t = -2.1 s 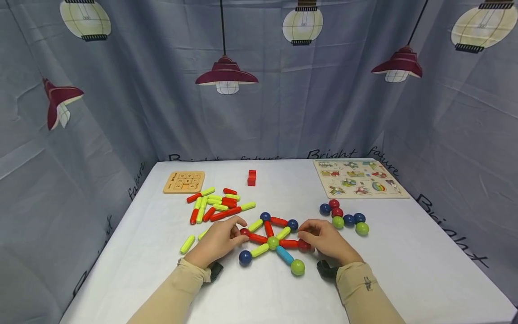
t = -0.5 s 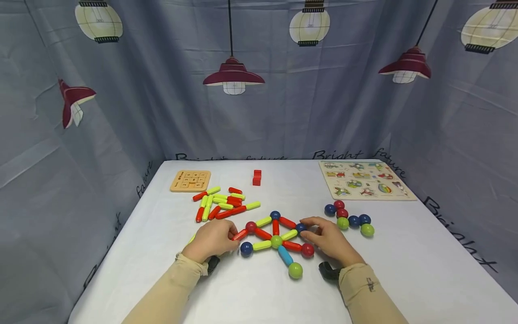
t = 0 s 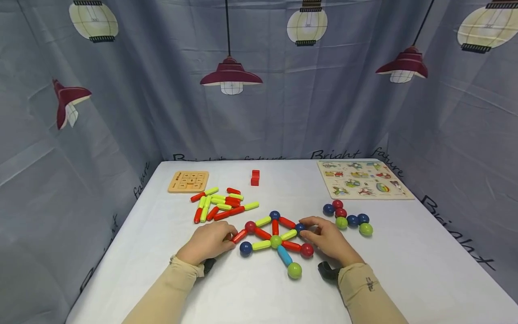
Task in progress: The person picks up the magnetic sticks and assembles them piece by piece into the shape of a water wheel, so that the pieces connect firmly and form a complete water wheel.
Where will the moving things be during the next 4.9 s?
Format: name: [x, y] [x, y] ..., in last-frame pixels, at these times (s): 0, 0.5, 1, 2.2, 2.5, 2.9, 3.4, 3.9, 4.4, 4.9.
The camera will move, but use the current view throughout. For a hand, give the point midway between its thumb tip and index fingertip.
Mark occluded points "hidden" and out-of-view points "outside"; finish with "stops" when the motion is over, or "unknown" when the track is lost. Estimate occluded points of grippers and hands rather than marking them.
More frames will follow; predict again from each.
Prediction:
magnetic stick-and-ball wheel: [276, 241] [276, 241] [275, 242] [278, 235] [278, 235] [278, 235] [274, 229] stops
red magnetic stick: [240, 237] [244, 235] [247, 236] [255, 224] [255, 224] [255, 224] [257, 215] stops
yellow magnetic stick: hidden hidden hidden [222, 240] [217, 240] [237, 254] [242, 227] [245, 229] stops
left hand: [240, 242] [244, 244] [249, 247] [230, 242] [227, 245] [248, 248] [248, 230] [250, 233] [274, 262] [264, 256]

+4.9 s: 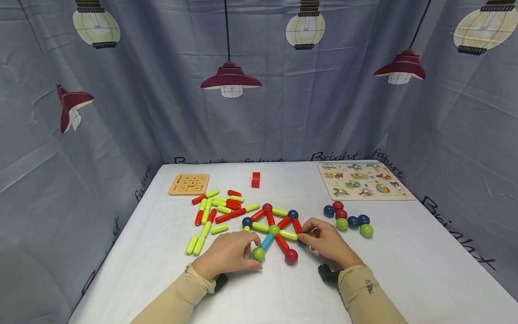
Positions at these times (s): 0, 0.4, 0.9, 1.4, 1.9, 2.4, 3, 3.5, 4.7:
red magnetic stick: [257, 216] [257, 216] [257, 216] [263, 212] [267, 213] [267, 213] [273, 209] stops
yellow magnetic stick: [247, 229] [246, 239] [249, 230] [250, 229] [251, 228] [252, 227] [253, 217] stops
yellow magnetic stick: [219, 229] [219, 229] [219, 229] [224, 231] [228, 232] [244, 231] [250, 238] [239, 236] [247, 239]
left hand: [265, 257] [259, 249] [262, 250] [239, 226] [231, 232] [251, 236] [256, 241] [246, 238] [260, 248]

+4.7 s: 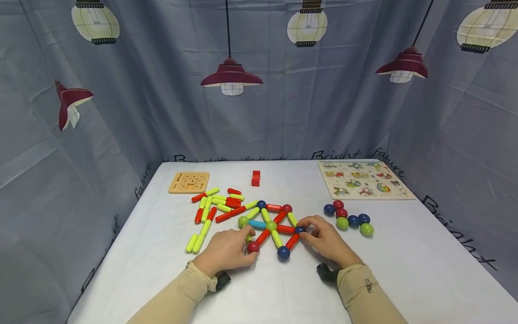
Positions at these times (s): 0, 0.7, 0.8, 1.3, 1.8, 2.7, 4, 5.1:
magnetic stick-and-ball wheel: [271, 226] [272, 226] [273, 229] [276, 234] [281, 233] [280, 230] stops
red magnetic stick: [274, 208] [279, 209] [280, 211] [284, 217] [293, 218] stops
yellow magnetic stick: [253, 213] [256, 212] [257, 213] [261, 217] [269, 215] [274, 211] stops
yellow magnetic stick: [248, 238] [246, 225] [246, 229] [251, 241] [256, 230] [256, 223] [256, 218] [256, 218]
red magnetic stick: [223, 217] [223, 217] [223, 217] [223, 217] [223, 217] [231, 225] [256, 245] [256, 244]
left hand: [260, 247] [261, 244] [261, 248] [264, 253] [262, 242] [236, 226] [264, 247] [265, 249]

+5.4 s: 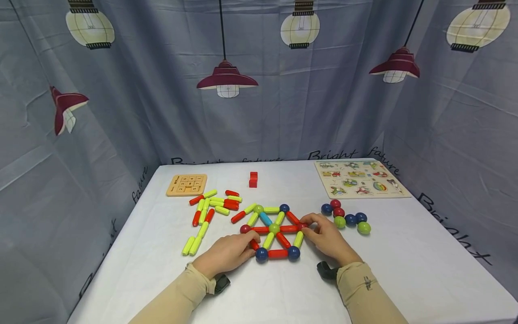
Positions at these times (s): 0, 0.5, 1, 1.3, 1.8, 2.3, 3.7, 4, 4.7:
yellow magnetic stick: [250, 209] [250, 209] [250, 209] [250, 209] [250, 209] [238, 217] hidden hidden hidden
green magnetic ball: [340, 221] [340, 221] [340, 221] [340, 221] [340, 221] [340, 221] [340, 221] [333, 219] [319, 214]
left hand: [263, 250] [261, 249] [266, 246] [264, 242] [250, 227] [241, 230] [259, 227] [254, 233] [253, 233]
right hand: [306, 227] [306, 227] [307, 229] [309, 233] [310, 231] [310, 232] [309, 233] [326, 219] [322, 215]

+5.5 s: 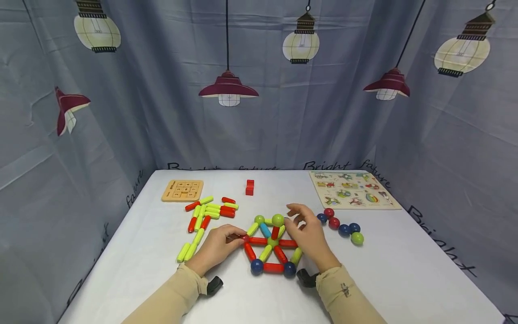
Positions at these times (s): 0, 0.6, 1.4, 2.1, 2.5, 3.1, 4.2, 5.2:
red magnetic stick: [293, 231] [293, 231] [293, 231] [293, 231] [293, 231] [289, 233] [288, 232] [302, 247]
yellow magnetic stick: [269, 221] [269, 221] [269, 221] [269, 221] [269, 221] [266, 228] hidden [290, 230]
yellow magnetic stick: [253, 229] [253, 229] [253, 229] [253, 229] [253, 229] [252, 245] hidden [263, 230]
red magnetic stick: [250, 252] [250, 252] [250, 252] [250, 252] [250, 252] [261, 270] [261, 271] [254, 249]
yellow magnetic stick: hidden [224, 231] [243, 232] [243, 236] [243, 236] [244, 251] hidden [249, 225]
red magnetic stick: [205, 222] [205, 222] [205, 222] [216, 225] [222, 217] [242, 231] [264, 232] [268, 221]
yellow magnetic stick: [183, 252] [183, 252] [183, 252] [179, 245] [177, 241] stops
left hand: [250, 240] [229, 231] [251, 235] [221, 227] [229, 220] [248, 229] [275, 232] [262, 276]
right hand: [291, 216] [304, 239] [304, 238] [304, 236] [304, 236] [302, 237] [301, 238] [310, 237]

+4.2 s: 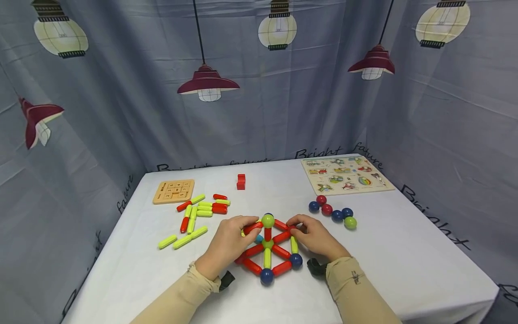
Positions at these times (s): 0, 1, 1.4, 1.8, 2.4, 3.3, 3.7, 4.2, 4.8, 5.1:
red magnetic stick: [280, 225] [294, 239] [294, 250] [282, 272] stops
yellow magnetic stick: hidden [280, 223] [286, 228] [290, 245] stops
yellow magnetic stick: hidden [253, 225] [259, 222] [277, 228] stops
red magnetic stick: [253, 266] [244, 245] [244, 235] [249, 229] stops
yellow magnetic stick: hidden [239, 222] [247, 214] [261, 212] stops
green magnetic ball: [268, 221] [272, 220] [274, 223] [269, 231] stops
red magnetic stick: [253, 228] [257, 216] [262, 213] stops
blue magnetic ball: [338, 216] [338, 216] [338, 216] [338, 216] [336, 215] [268, 193] [261, 202] stops
left hand: [265, 226] [255, 271] [245, 249] [242, 238] [242, 238] [242, 237] [242, 237] [242, 237] [240, 235] [220, 219]

